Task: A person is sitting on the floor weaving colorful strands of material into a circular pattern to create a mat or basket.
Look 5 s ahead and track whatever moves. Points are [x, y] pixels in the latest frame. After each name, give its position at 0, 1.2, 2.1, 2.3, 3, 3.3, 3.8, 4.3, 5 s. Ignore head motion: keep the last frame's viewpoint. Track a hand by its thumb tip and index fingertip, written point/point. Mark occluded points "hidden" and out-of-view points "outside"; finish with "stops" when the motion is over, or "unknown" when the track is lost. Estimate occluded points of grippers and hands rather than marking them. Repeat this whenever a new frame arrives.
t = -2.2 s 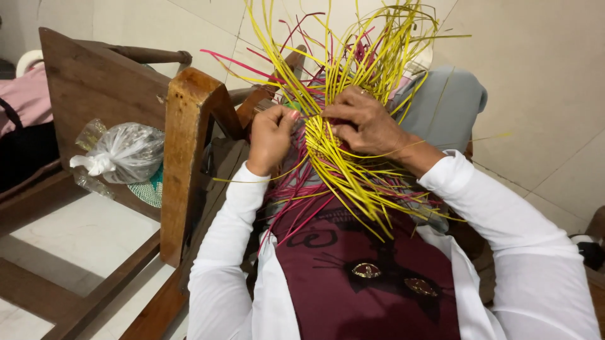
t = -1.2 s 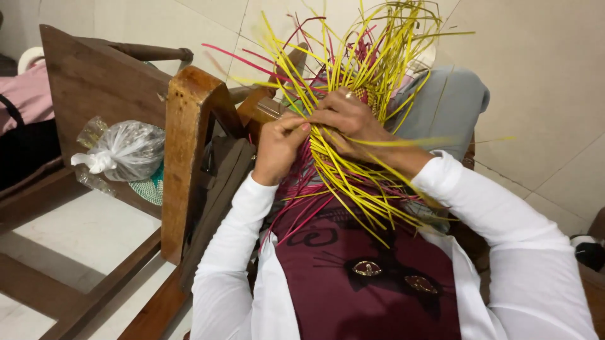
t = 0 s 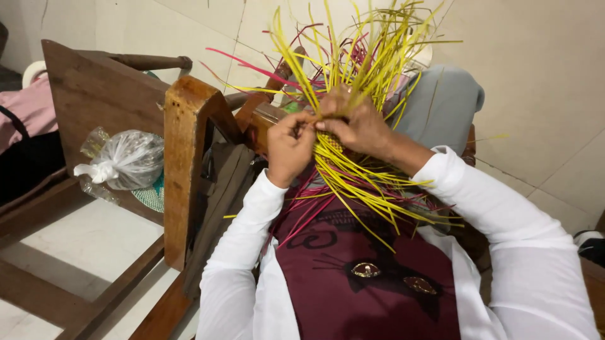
yellow and pink woven straw piece: [340, 138] [343, 136] [350, 137] [345, 139] [345, 138] [346, 136] [344, 138] [346, 139] [345, 107]
left hand: [312, 126]/[316, 121] [321, 120]/[326, 122] [329, 123]/[330, 130] [325, 124]/[330, 128] [322, 126]/[325, 125] [322, 122]/[321, 131] [329, 117]/[325, 121] [326, 120]/[327, 118] [320, 90]/[315, 92]
right hand: [317, 126]/[318, 121] [333, 115]/[327, 115] [328, 113]/[323, 110] [328, 120]/[327, 114] [333, 119]/[336, 115] [335, 109]/[341, 116] [338, 128]/[333, 126] [329, 123]/[327, 118] [348, 96]/[330, 77]

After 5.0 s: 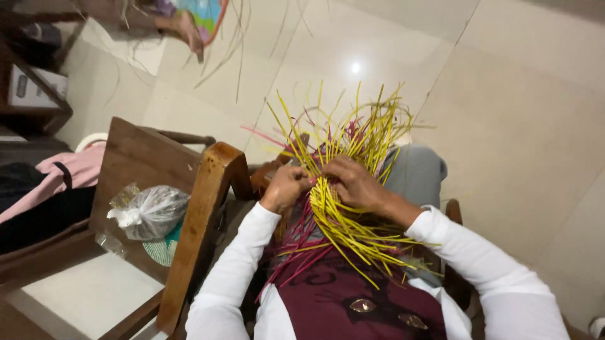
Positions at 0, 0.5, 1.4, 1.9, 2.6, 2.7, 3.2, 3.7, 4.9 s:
yellow and pink woven straw piece: [335, 191] [331, 198] [328, 196] [326, 198] stops
left hand: [315, 179]/[312, 180] [316, 179]/[316, 179] [317, 179]/[317, 179] [306, 189]/[302, 192] [300, 188]/[304, 189] [301, 188]/[304, 191] [306, 189]/[306, 193] [305, 197]/[308, 197] [311, 197]/[316, 196]
right hand: [336, 183]/[322, 169] [325, 194]/[317, 165] [321, 193]/[315, 166] [317, 194]/[309, 181] [313, 197]/[312, 185] [315, 197]/[312, 186] [320, 197]/[318, 185] [316, 198]/[315, 182] [314, 198]/[310, 195]

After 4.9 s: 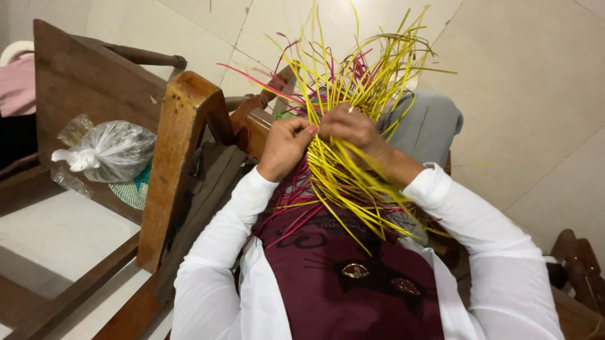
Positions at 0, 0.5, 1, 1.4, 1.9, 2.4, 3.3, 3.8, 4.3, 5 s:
yellow and pink woven straw piece: [333, 140] [335, 142] [337, 143] [337, 142] [341, 144] [339, 147] [332, 152] [340, 139] [328, 144] [338, 146]
left hand: [312, 131]/[318, 132] [317, 128]/[321, 130] [319, 129]/[323, 133] [324, 132]/[329, 129] [329, 130]/[332, 133] [324, 133]/[329, 128] [298, 144]/[304, 147] [318, 125]/[313, 131] [297, 120]/[307, 129] [317, 134]/[319, 136]
right hand: [318, 136]/[314, 131] [324, 133]/[321, 133] [326, 132]/[326, 134] [329, 121]/[336, 118] [336, 124]/[334, 127] [330, 133]/[332, 131] [309, 138]/[299, 138] [342, 134]/[343, 124] [322, 143]/[322, 124] [338, 151]/[329, 131]

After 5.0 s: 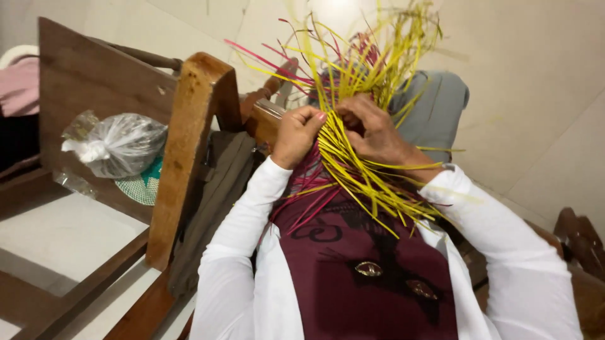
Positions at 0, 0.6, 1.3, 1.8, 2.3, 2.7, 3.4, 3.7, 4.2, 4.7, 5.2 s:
yellow and pink woven straw piece: [344, 125] [346, 131] [343, 124] [340, 118] [346, 112] [348, 124] stops
left hand: [322, 114]/[324, 117] [333, 147]/[346, 107] [334, 105]/[336, 100] [343, 121]/[340, 98] [343, 124]/[343, 96] [343, 133]/[344, 101] [342, 133]/[342, 102] [341, 133]/[341, 103] [347, 134]/[346, 100] stops
right hand: [344, 129]/[336, 107] [334, 120]/[335, 112] [349, 124]/[348, 108] [345, 123]/[346, 120] [349, 136]/[348, 136] [362, 118]/[364, 104] [360, 112]/[361, 107] [354, 113]/[357, 108] [351, 110]/[354, 107] stops

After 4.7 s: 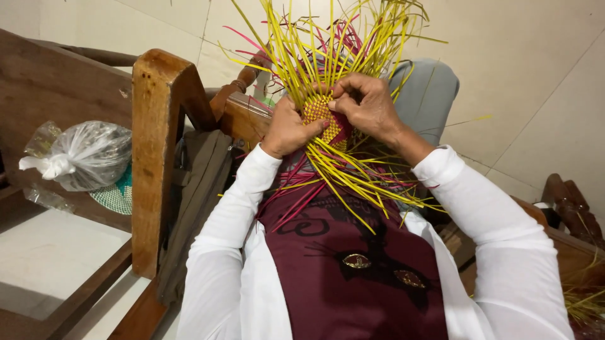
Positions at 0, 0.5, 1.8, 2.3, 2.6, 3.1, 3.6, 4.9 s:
left hand: [327, 127]/[326, 90] [326, 127]/[326, 90] [328, 128]/[327, 90] [323, 126]/[323, 89] [317, 136]/[326, 105] [312, 99]/[307, 108] [294, 114]/[299, 115] [298, 104]/[302, 113]
right hand: [333, 101]/[334, 97] [332, 101]/[334, 97] [328, 99]/[325, 98] [327, 103]/[324, 86] [316, 123]/[309, 116] [317, 141]/[308, 141] [313, 112]/[305, 106] [318, 161]/[314, 144]

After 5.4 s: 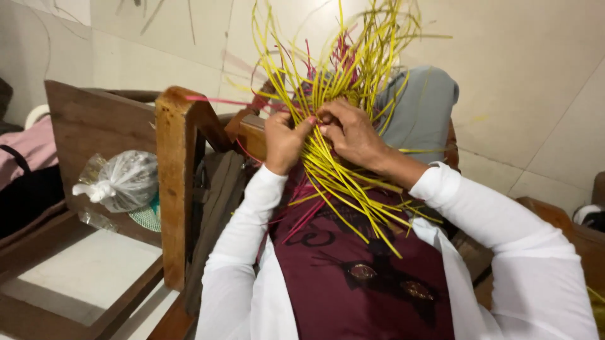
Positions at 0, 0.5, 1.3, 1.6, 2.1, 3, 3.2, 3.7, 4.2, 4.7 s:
left hand: [312, 119]/[308, 118] [312, 130]/[321, 122] [315, 110]/[309, 104] [316, 114]/[306, 107] [300, 122]/[300, 128] [303, 124]/[309, 125] [307, 128]/[314, 127] [307, 125]/[314, 130] [308, 121]/[314, 126] [314, 119]/[318, 123]
right hand: [322, 128]/[318, 115] [322, 123]/[317, 116] [322, 111]/[322, 112] [269, 168]/[266, 170] [322, 128]/[311, 115] [308, 123]/[304, 123] [309, 115]/[306, 112] [317, 121]/[314, 123] [313, 121]/[309, 120] [318, 119]/[316, 120]

